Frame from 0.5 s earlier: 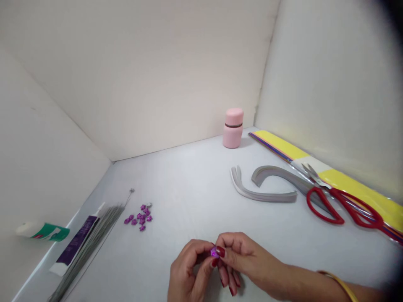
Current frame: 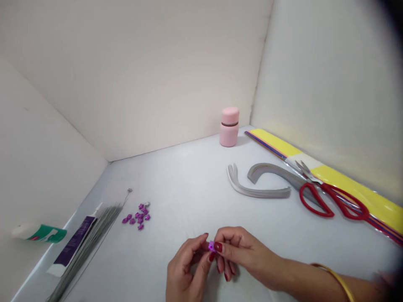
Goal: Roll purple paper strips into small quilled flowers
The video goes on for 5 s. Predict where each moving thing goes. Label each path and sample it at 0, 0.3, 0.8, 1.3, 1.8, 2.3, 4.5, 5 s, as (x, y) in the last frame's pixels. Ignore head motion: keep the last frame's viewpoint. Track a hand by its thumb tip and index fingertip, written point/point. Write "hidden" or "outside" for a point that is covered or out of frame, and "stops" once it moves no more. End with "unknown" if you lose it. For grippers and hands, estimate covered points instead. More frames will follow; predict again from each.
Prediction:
left hand: (209, 253)/(212, 241) (207, 254)/(213, 247) (208, 253)/(208, 243) (210, 257)/(214, 250) (212, 257)/(214, 249) (209, 255)/(211, 247) (212, 259)/(215, 249) unknown
right hand: (214, 244)/(217, 257) (214, 243)/(216, 257) (212, 255)/(215, 265) (214, 240)/(219, 265) (214, 243)/(222, 265) (213, 245)/(217, 266) (214, 249)/(219, 262) (213, 251)/(213, 250)

